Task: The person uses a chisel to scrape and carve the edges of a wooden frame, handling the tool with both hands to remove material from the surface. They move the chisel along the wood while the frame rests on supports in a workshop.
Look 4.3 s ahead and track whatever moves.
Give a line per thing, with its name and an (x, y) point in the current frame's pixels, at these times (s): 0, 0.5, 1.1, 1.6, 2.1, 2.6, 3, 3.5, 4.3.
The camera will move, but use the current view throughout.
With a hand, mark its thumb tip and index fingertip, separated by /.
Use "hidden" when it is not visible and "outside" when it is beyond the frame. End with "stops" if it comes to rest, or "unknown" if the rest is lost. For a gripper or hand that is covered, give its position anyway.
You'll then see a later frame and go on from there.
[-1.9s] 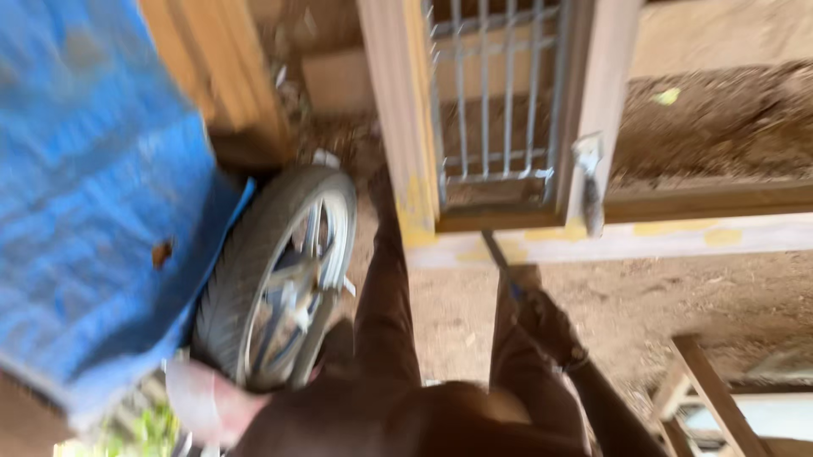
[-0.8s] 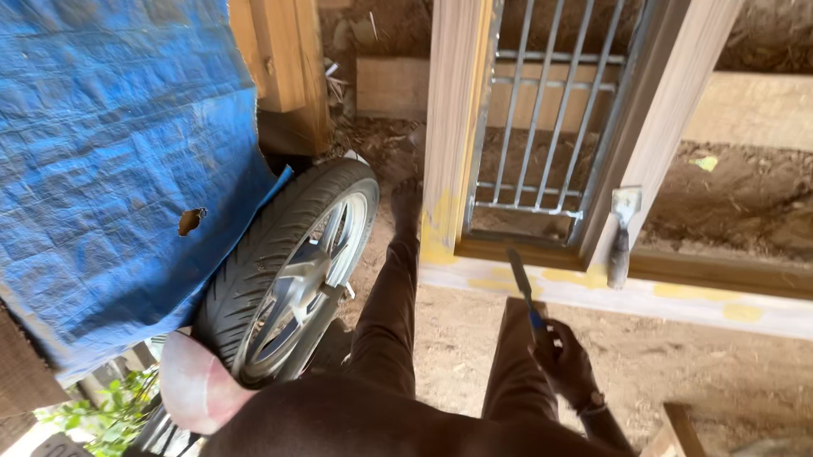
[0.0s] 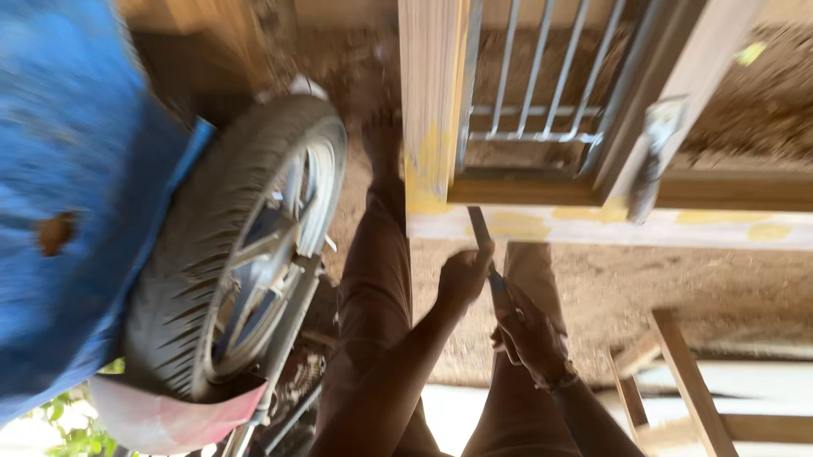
wooden-handled chisel with blue collar: (497, 283) (469, 258) (451, 245) (464, 253) (455, 245) (466, 248) (465, 239) (459, 236) (466, 248)
left hand: (492, 233)/(491, 252) (459, 220)/(468, 231) (451, 212)/(457, 221) (456, 218)/(463, 229) (454, 212)/(461, 222) (460, 210)/(470, 222) (463, 213)/(472, 224) (462, 215)/(471, 227) (462, 203)/(476, 229)
right hand: (497, 308)/(501, 276) (472, 274)/(472, 254) (450, 256)/(452, 239) (459, 260)/(460, 244) (455, 249)/(455, 235) (465, 260)/(466, 242) (463, 250)/(465, 237) (458, 245)/(458, 234) (466, 247)/(463, 239)

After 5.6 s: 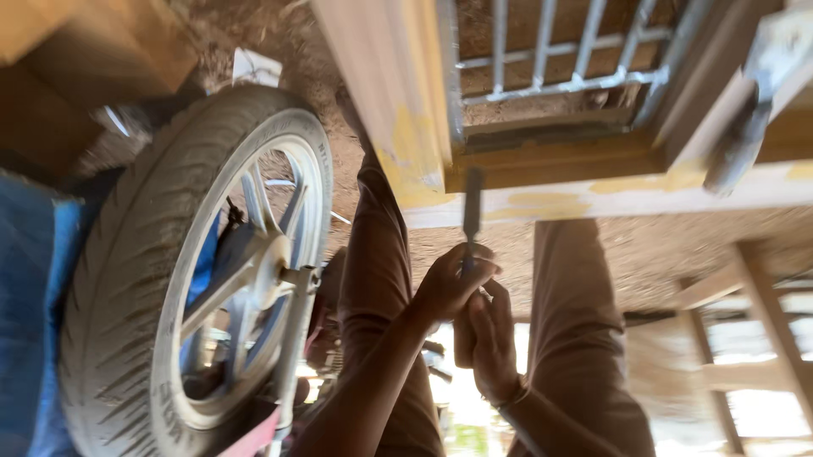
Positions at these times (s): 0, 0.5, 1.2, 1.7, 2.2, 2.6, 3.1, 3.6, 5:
wooden-handled chisel with blue collar: (467, 267) (471, 272) (489, 267) (488, 246) (489, 273) (490, 252) (476, 273) (492, 269) (493, 269)
left hand: (479, 252)/(484, 249) (488, 296)/(470, 249) (534, 294)/(504, 254) (537, 275)/(508, 233) (535, 285)/(507, 255) (538, 279)/(512, 247) (535, 284)/(506, 244) (544, 289)/(517, 262) (544, 290)/(513, 257)
right hand: (480, 299)/(470, 280) (494, 216)/(472, 226) (486, 211)/(469, 224) (478, 188)/(458, 205) (486, 206)/(467, 224) (481, 198)/(463, 221) (474, 202)/(450, 224) (487, 209)/(465, 232) (488, 211)/(471, 231)

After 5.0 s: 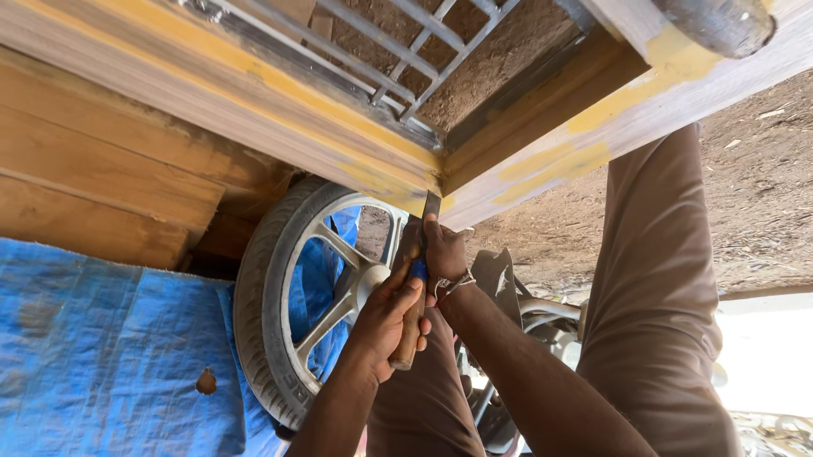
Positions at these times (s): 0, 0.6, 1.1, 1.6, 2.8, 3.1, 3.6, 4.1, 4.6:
wooden-handled chisel with blue collar: (418, 270) (413, 271) (429, 269) (419, 274) (435, 277) (433, 258) (427, 280) (427, 252) (438, 264)
left hand: (420, 283)/(420, 257) (414, 277)/(419, 261) (437, 279)/(437, 266) (427, 287)/(424, 264) (442, 288)/(437, 262) (438, 278)/(439, 263) (432, 285)/(431, 269) (439, 271)/(442, 268) (446, 278)/(450, 269)
right hand: (431, 216)/(419, 239) (428, 214)/(415, 236) (436, 213)/(427, 236) (430, 216)/(419, 238) (439, 216)/(429, 242) (432, 213)/(432, 224) (433, 224)/(423, 244) (434, 209)/(426, 233) (439, 215)/(431, 235)

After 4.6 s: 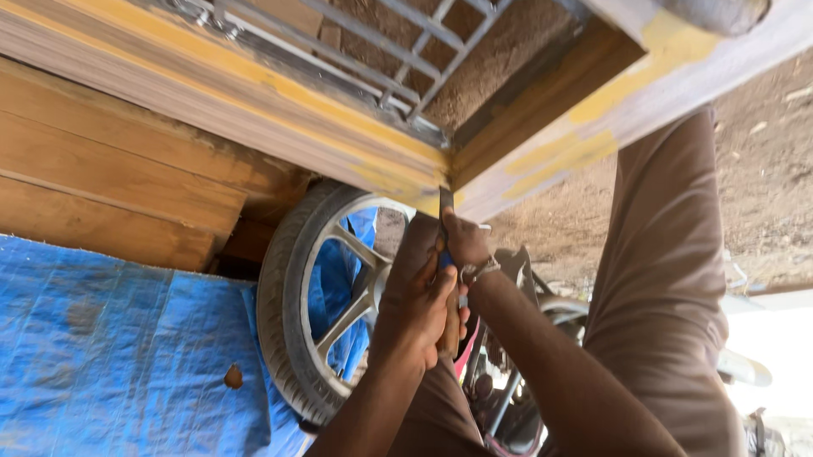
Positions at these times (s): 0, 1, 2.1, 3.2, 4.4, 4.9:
wooden-handled chisel with blue collar: (446, 260) (436, 254) (443, 245) (461, 300) (424, 249) (417, 248)
left hand: (451, 272)/(456, 264) (440, 266)/(443, 255) (445, 269)/(449, 260) (431, 207)/(447, 201) (429, 202)/(448, 208) (419, 185)/(446, 202)
right hand: (447, 212)/(439, 232) (435, 208)/(435, 187) (453, 201)/(446, 226) (453, 296)/(457, 305) (388, 272)/(408, 250) (378, 269)/(384, 246)

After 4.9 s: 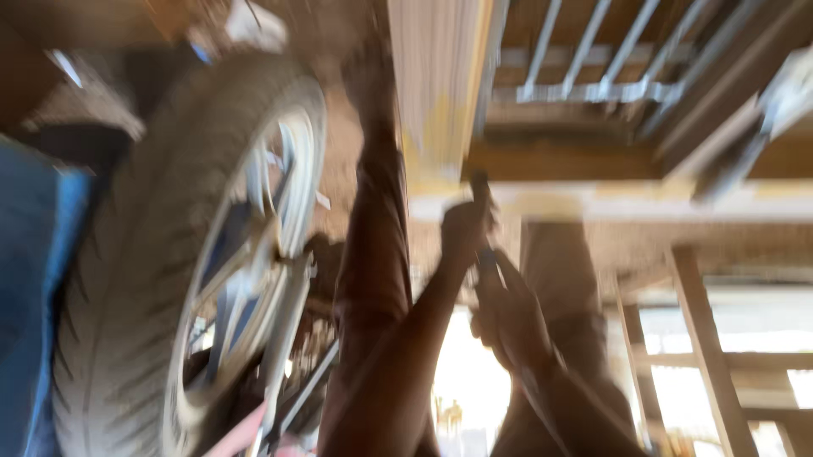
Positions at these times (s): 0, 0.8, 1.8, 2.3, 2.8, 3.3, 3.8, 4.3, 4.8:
wooden-handled chisel with blue collar: (486, 259) (491, 251) (489, 256) (548, 280) (497, 259) (494, 252) (498, 247) (504, 263) (495, 255)
left hand: (482, 182)/(494, 214) (479, 185)/(490, 208) (482, 194)/(482, 204) (444, 217)/(468, 182) (510, 227)/(491, 244) (499, 218)/(493, 233) (515, 209)/(500, 208) (511, 198)/(499, 224) (505, 199)/(485, 214)
right hand: (487, 280)/(471, 246) (497, 272)/(487, 243) (483, 277)/(501, 242) (548, 309)/(537, 282) (509, 281)/(485, 272) (503, 265)/(482, 273) (510, 276)/(486, 270) (523, 269)/(502, 271) (519, 277)/(498, 280)

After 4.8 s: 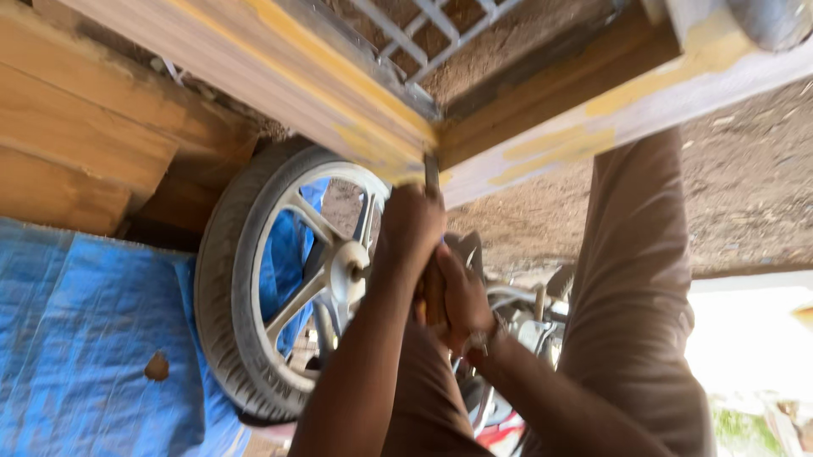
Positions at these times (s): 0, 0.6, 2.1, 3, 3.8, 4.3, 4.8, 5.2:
wooden-handled chisel with blue collar: (433, 241) (442, 228) (455, 217) (487, 203) (428, 234) (441, 224) (423, 245) (480, 222)
left hand: (438, 185)/(437, 204) (438, 179)/(448, 201) (441, 163)/(467, 184) (534, 277)/(507, 264) (455, 282)/(438, 276) (458, 280)/(438, 267) (466, 304)/(434, 285) (452, 246)/(445, 218)
right hand: (446, 257)/(420, 266) (449, 256)/(434, 247) (446, 240)/(448, 224) (542, 191)/(548, 202) (413, 196)/(414, 183) (422, 191)/(425, 173) (449, 219)/(456, 190) (470, 234)/(482, 190)

